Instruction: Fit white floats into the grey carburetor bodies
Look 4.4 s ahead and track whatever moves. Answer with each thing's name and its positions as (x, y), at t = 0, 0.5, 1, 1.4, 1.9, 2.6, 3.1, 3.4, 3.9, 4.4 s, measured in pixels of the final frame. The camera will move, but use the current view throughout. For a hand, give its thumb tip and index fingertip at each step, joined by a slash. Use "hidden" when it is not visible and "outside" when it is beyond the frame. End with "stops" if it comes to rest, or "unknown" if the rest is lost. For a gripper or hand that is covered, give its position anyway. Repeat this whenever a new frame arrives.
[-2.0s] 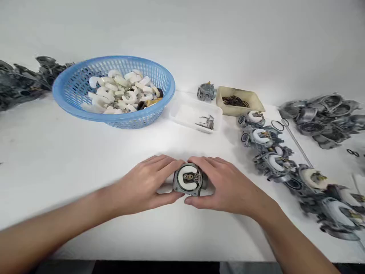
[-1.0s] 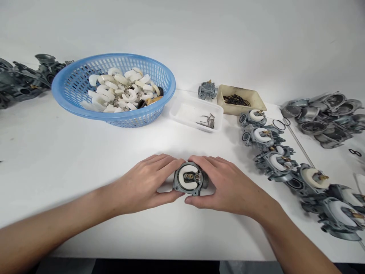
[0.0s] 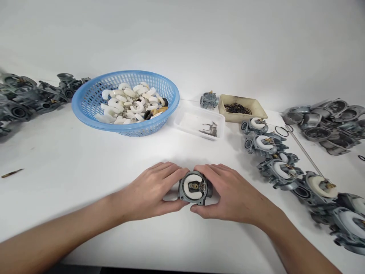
white plastic float: hidden hidden hidden hidden hidden hidden hidden (128, 97) (190, 175) (192, 186)
left hand: (184, 199)/(192, 175) (185, 200)/(191, 176) (185, 198)/(192, 178) (186, 198)/(192, 176) (186, 200)/(190, 178) (186, 204)/(187, 178) (186, 203)/(187, 180) (186, 201)/(187, 179) (188, 211)/(188, 175) (190, 197)/(191, 178)
right hand: (195, 207)/(192, 178) (195, 208)/(194, 181) (195, 207)/(192, 177) (194, 206)/(189, 170) (197, 200)/(193, 158) (132, 112)/(133, 105) (131, 114)/(131, 106) (127, 106)/(124, 96) (192, 185)/(185, 167) (195, 197)/(194, 195)

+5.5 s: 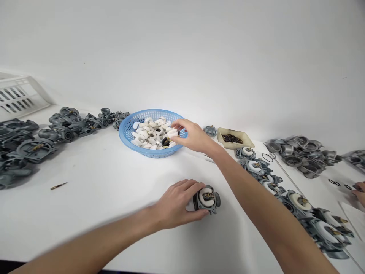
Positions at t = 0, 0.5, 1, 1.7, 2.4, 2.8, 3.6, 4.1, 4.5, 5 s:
grey carburetor body with white float: (206, 199) (207, 199) (207, 199) (208, 197) (286, 169) (304, 180) (300, 186) stops
left hand: (205, 212)/(207, 188) (204, 213)/(208, 189) (203, 209)/(208, 187) (203, 208)/(206, 185) (196, 195)/(199, 186) (200, 202)/(204, 191) (202, 197)/(203, 189) (76, 115)/(73, 116) (41, 144)/(33, 140) (46, 154)/(38, 147)
right hand: (175, 136)/(171, 129) (217, 194)/(213, 187) (218, 203)/(215, 195) (215, 209)/(211, 185) (283, 177)/(274, 159) (300, 181)/(294, 173) (243, 176)/(239, 167) (210, 185)/(212, 189) (211, 192)/(212, 196) (209, 195)/(211, 200)

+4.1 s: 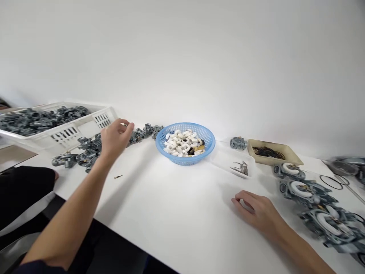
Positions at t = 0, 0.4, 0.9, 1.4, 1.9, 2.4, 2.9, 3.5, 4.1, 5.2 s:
grey carburetor body: (109, 150) (109, 150) (110, 149) (112, 142) (218, 204) (224, 205) (224, 206) (222, 205) (221, 205) (225, 205)
white plastic float: hidden hidden hidden hidden hidden hidden hidden hidden (216, 167) (233, 199)
left hand: (135, 129)/(133, 130) (115, 147)/(111, 144) (115, 153)/(112, 149) (121, 149)/(118, 137) (216, 219)/(228, 193) (224, 219)/(235, 197) (224, 222)/(225, 192) (224, 224)/(225, 195) (225, 221)/(226, 194) (226, 218)/(230, 196)
right hand: (236, 200)/(239, 205) (236, 206)/(237, 211) (233, 209)/(237, 217) (233, 211)/(237, 219) (244, 201)/(246, 210) (242, 204)/(242, 212) (252, 183)/(251, 193) (183, 149)/(183, 146) (219, 170)/(207, 174) (231, 200)/(224, 192)

